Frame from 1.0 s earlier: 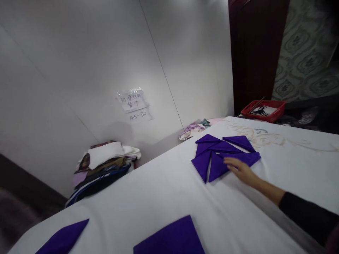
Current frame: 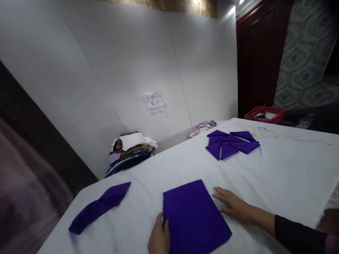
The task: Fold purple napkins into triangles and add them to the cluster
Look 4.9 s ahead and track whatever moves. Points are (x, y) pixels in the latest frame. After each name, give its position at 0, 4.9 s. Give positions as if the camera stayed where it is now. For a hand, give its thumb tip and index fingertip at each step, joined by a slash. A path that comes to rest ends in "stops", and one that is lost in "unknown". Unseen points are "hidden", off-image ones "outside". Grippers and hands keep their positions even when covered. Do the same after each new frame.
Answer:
right hand: (218, 210)/(212, 195) (236, 209)/(235, 214)

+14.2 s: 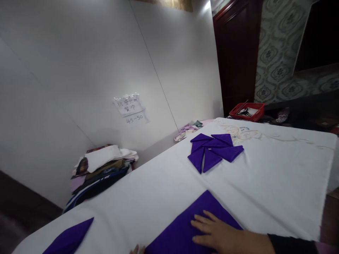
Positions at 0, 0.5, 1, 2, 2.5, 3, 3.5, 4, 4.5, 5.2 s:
purple cloth napkin: (193, 229) outside outside outside outside outside outside outside outside outside
right hand: outside/(194, 241) outside/(183, 232) (214, 220)/(207, 200) (226, 219)/(223, 202) (224, 219)/(221, 210) unknown

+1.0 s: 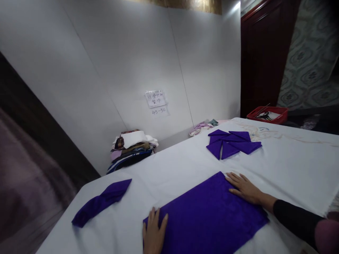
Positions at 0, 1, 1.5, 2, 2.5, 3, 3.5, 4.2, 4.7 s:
purple cloth napkin: (207, 215) (211, 217) (213, 218) (214, 220) (209, 216) (209, 216) (209, 219) (210, 221) (211, 222)
left hand: (163, 223)/(163, 213) outside outside (129, 244)/(134, 242) (128, 246)/(130, 247) outside outside outside outside
right hand: (230, 191)/(224, 179) (241, 193)/(238, 183) (240, 188)/(237, 185) unknown

